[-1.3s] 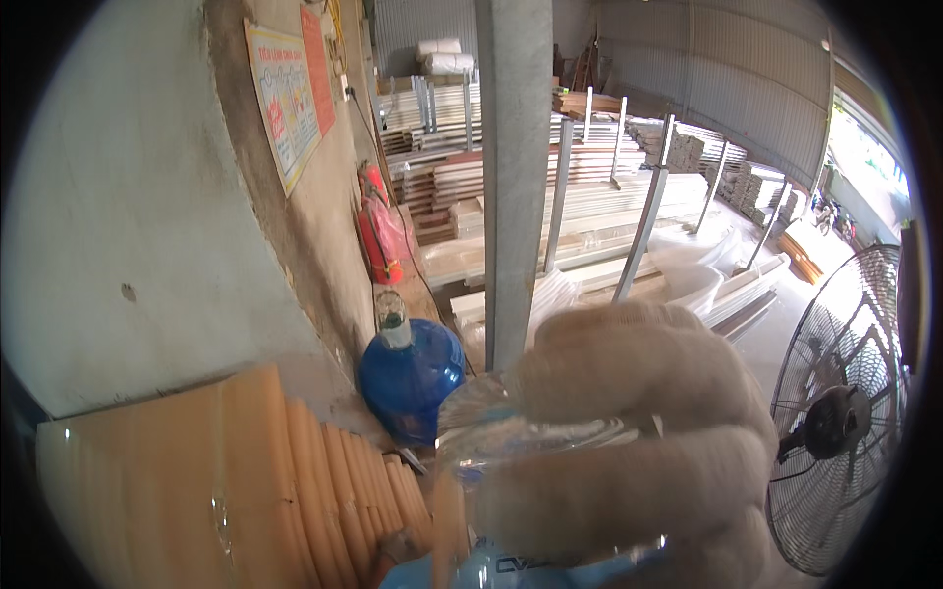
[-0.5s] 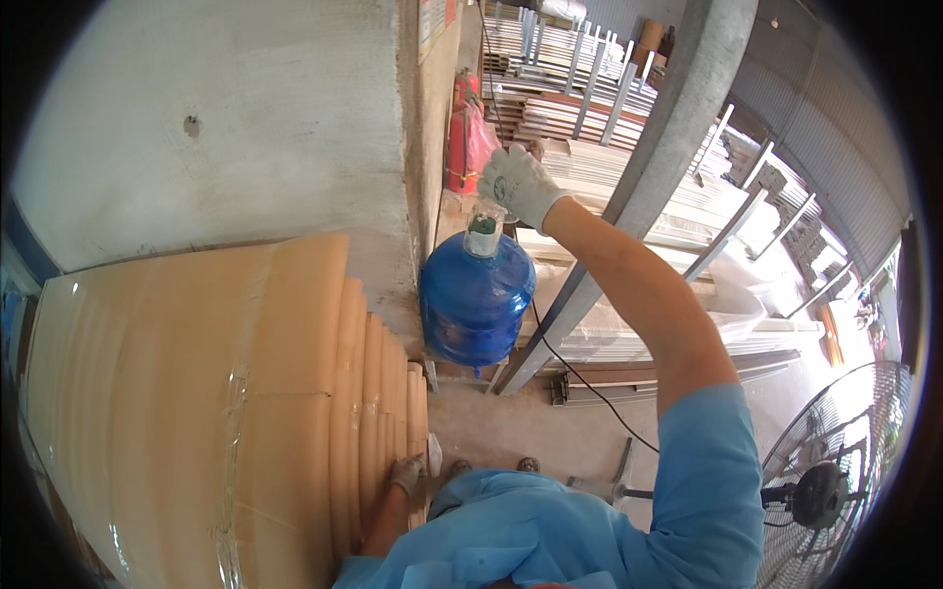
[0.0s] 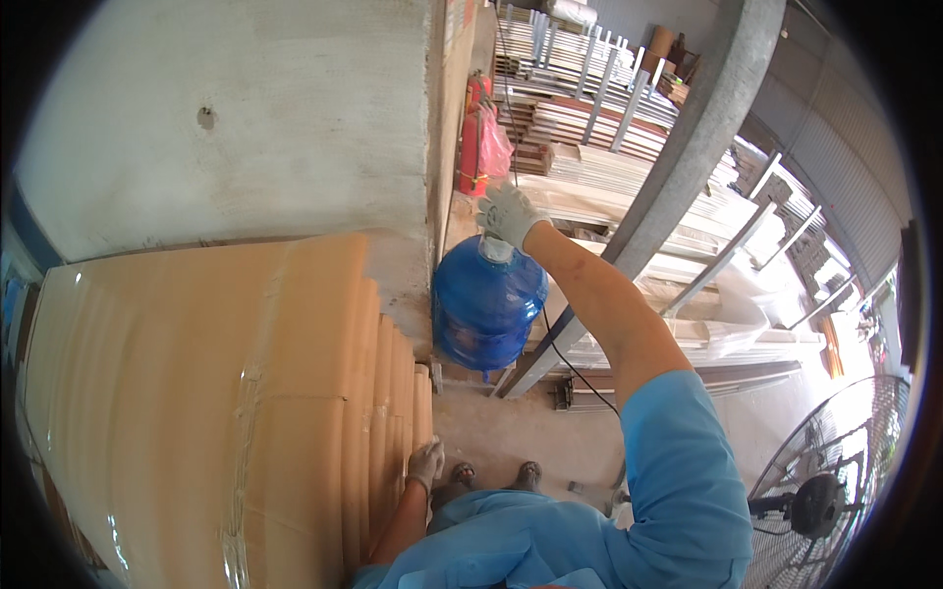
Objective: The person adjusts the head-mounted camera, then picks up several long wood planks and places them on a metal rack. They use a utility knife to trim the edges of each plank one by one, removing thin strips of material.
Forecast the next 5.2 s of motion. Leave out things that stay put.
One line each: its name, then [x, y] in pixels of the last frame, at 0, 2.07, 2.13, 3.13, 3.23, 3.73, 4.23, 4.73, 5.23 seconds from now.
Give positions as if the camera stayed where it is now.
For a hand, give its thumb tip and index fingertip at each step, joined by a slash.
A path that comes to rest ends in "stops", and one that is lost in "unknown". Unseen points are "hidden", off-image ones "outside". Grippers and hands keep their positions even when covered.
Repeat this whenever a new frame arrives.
left hand: [437, 439]/[441, 449] outside outside outside outside [813, 558]/[802, 558] [825, 546]/[820, 545] [839, 496]/[832, 489] [822, 522]/[808, 516]
right hand: [493, 229]/[476, 214] outside outside unknown

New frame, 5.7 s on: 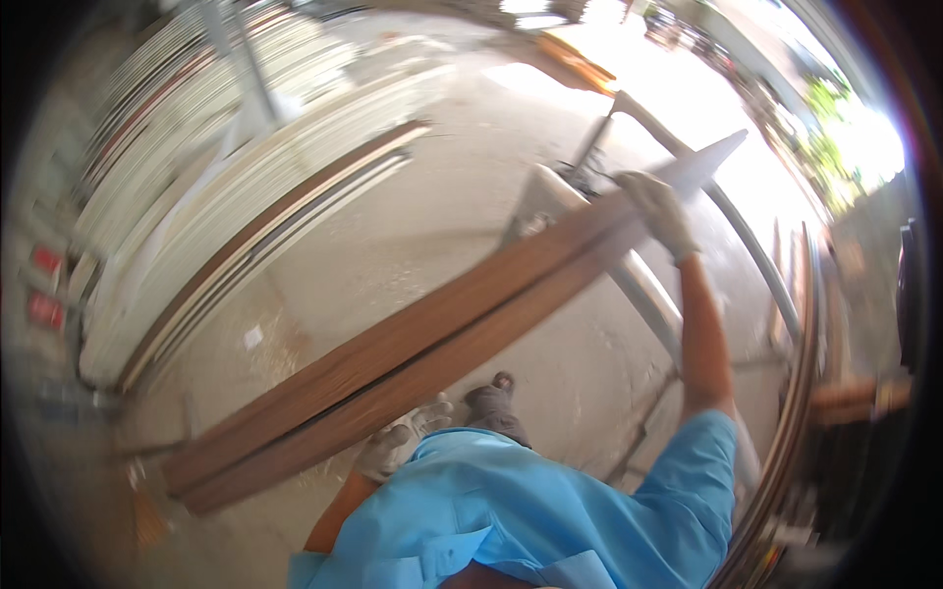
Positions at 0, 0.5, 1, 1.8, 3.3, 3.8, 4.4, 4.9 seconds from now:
bundle of long brown wood planks: [553, 265] [510, 299] [444, 327] [447, 313] [386, 292] [286, 262] [218, 255] [220, 278]
left hand: [404, 431]/[428, 384] [436, 367]/[432, 347] [332, 396]/[327, 383] [377, 344]/[369, 337] [300, 326]/[312, 316] [219, 303]/[233, 297] [175, 291]/[189, 291] [182, 312]/[190, 309]
right hand: [628, 183]/[623, 177] [629, 167]/[643, 174] [612, 172]/[614, 182] [636, 185]/[631, 189] [617, 187]/[608, 184] [381, 127]/[403, 142] [264, 173]/[287, 177] [259, 216]/[269, 213]

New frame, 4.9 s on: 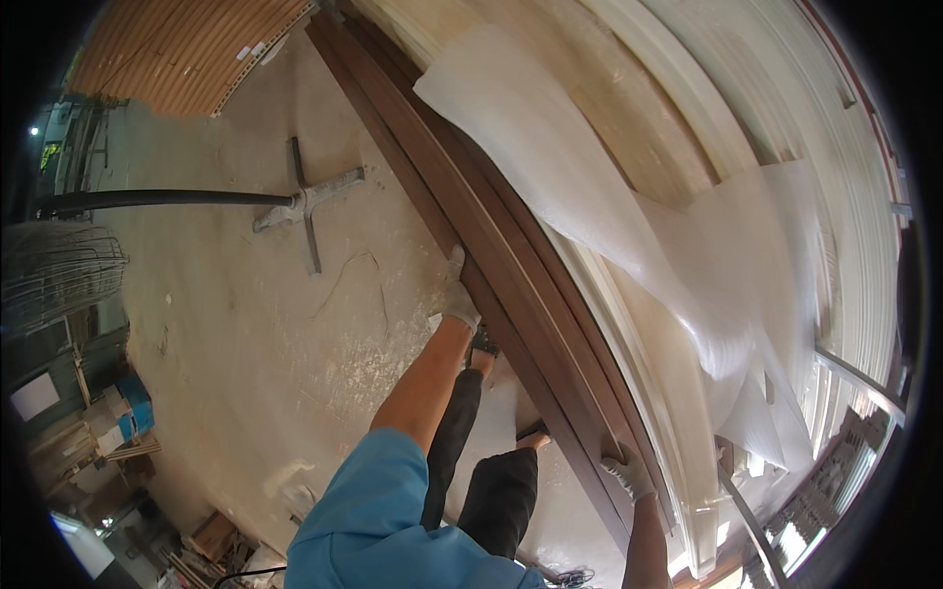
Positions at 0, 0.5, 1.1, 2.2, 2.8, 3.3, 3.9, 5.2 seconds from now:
bundle of long brown wood planks: [528, 336] [527, 286] [533, 301] hidden [617, 418] [617, 418] [617, 418] hidden
left hand: [457, 248]/[475, 244] [467, 215]/[478, 217] [463, 216]/[476, 218] [459, 201]/[467, 206] [448, 275]/[437, 294] [376, 483]/[370, 472] [365, 544]/[374, 531] [350, 537]/[361, 530]
right hand: [598, 461]/[610, 444] [594, 406]/[604, 394] [593, 402]/[606, 380] [590, 432]/[594, 428] [583, 441]/[586, 435] [614, 505]/[616, 496] [600, 410]/[601, 397] [209, 507]/[211, 501]

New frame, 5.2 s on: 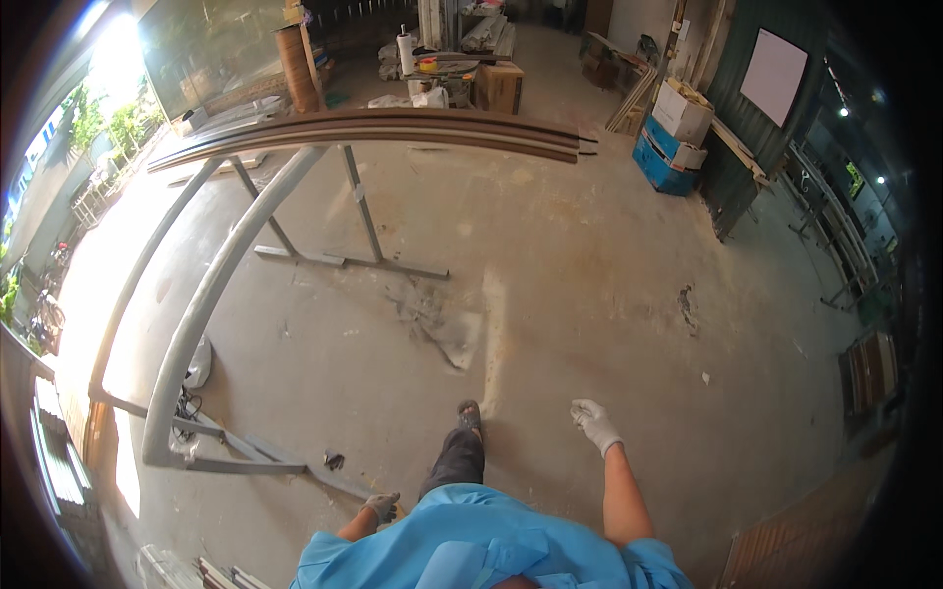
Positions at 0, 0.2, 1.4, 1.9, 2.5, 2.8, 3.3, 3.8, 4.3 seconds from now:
bundle of long brown wood planks: [317, 128] [317, 128] [317, 163] [275, 244] [277, 268] [297, 285] [291, 296] [304, 331] [323, 330]
left hand: [399, 491]/[396, 499] [413, 412]/[412, 416] [523, 181]/[518, 202] [428, 404]/[423, 412] [398, 424]/[397, 448] [359, 378]/[373, 423] [435, 494]/[435, 514] [417, 536]/[415, 549] [340, 446]/[353, 466]
right hand: [572, 411]/[573, 404] [578, 328]/[578, 324] [530, 159]/[518, 189] [442, 377]/[424, 408] [283, 229]/[279, 252] [266, 224]/[260, 242] [291, 285]/[288, 294] [279, 303]/[277, 324] [253, 246]/[251, 259]

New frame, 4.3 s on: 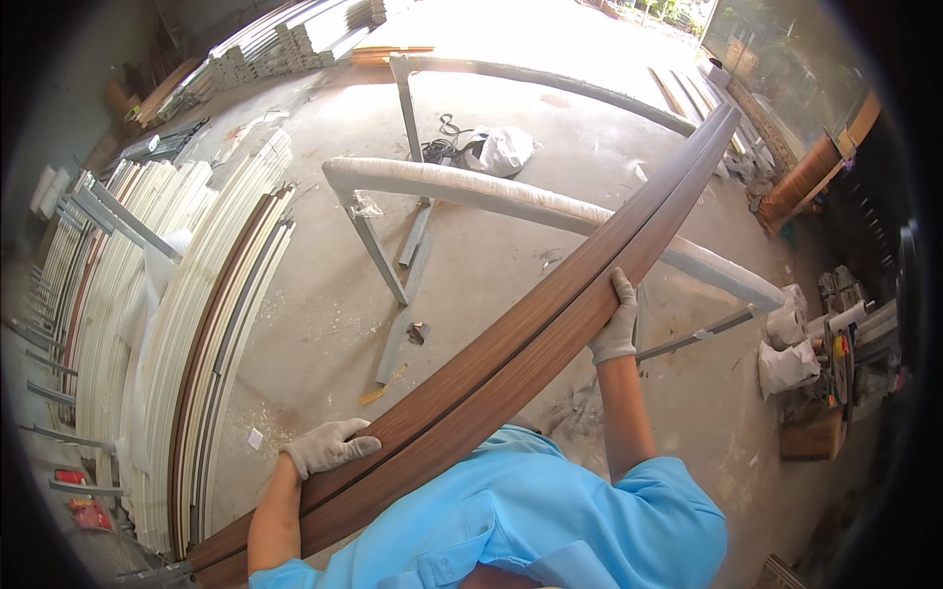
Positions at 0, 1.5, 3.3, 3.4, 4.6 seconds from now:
bundle of long brown wood planks: [548, 327] [456, 320] [202, 392] [196, 390] [193, 410]
left hand: [378, 443]/[372, 430] [333, 388]/[343, 370] [204, 449]/[214, 434] [198, 446]/[208, 432] [181, 452]/[192, 447]
right hand: [616, 269]/[601, 261] [614, 168]/[592, 159] [211, 260]/[223, 255] [200, 261]/[213, 255] [201, 330]/[207, 322]

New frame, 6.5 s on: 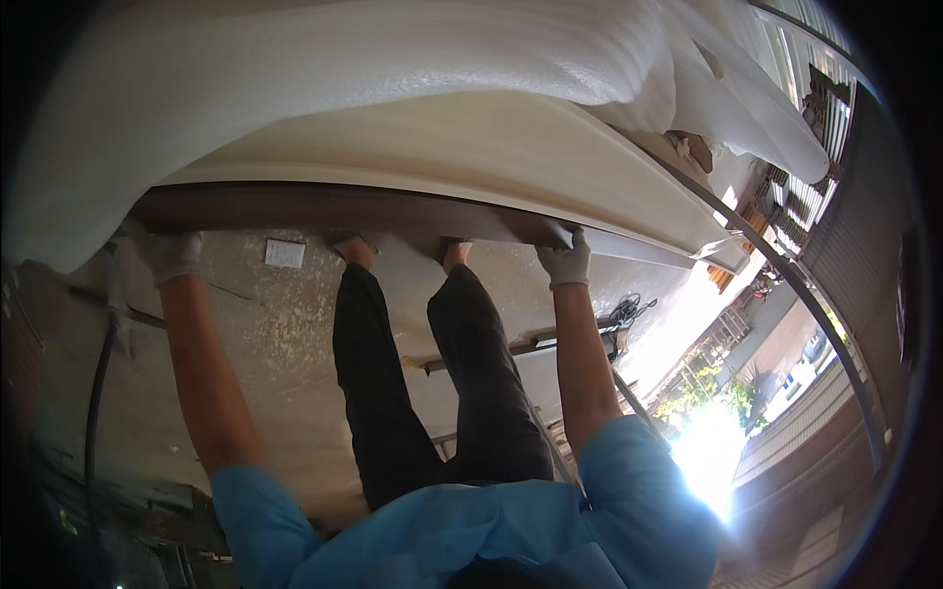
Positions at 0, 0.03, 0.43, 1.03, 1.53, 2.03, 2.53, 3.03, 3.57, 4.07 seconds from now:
bundle of long brown wood planks: [376, 211] [377, 208] [397, 211] [378, 198] [368, 167] [250, 160] [250, 160] [250, 160] hidden hidden
left hand: [123, 210]/[148, 185] [125, 206]/[149, 184] [152, 193]/[165, 184] [167, 199]/[168, 206] [231, 165]/[237, 169] [324, 303]/[323, 293] [415, 438]/[417, 428] [441, 452]/[438, 438] [418, 472]/[416, 459] [402, 467]/[407, 455]
right hand: [579, 224]/[560, 214] [579, 224]/[561, 213] [570, 219]/[554, 212] [566, 205]/[548, 196] [548, 194]/[553, 184] [570, 196]/[566, 182] [609, 225]/[601, 211] [403, 365]/[405, 339] [302, 454]/[295, 434] [267, 520]/[259, 513]

